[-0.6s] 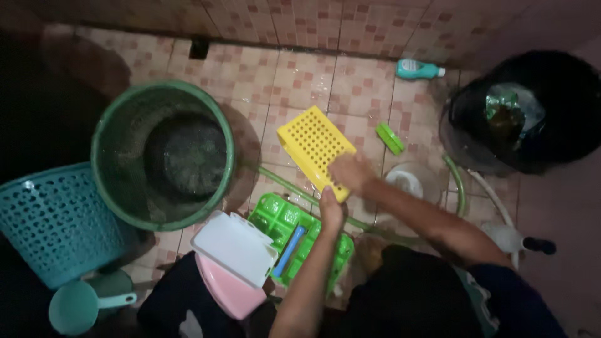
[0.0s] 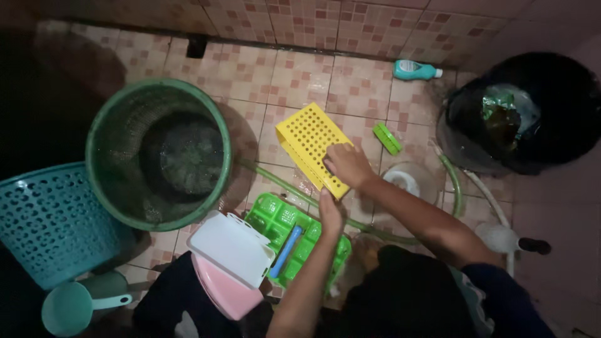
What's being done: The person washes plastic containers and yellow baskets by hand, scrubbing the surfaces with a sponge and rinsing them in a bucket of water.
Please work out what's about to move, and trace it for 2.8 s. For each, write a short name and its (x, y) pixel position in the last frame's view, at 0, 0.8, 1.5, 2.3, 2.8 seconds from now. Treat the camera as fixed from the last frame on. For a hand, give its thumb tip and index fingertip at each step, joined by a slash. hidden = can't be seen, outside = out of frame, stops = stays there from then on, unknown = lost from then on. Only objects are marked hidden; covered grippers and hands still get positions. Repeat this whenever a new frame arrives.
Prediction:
small dark scrubbing sponge: (329, 164) (334, 171) (339, 177) (347, 167) (336, 177)
right hand: (330, 171)/(330, 169) (358, 188)/(358, 180) (341, 186)/(342, 180) (347, 180)/(353, 159) (344, 179)/(347, 158)

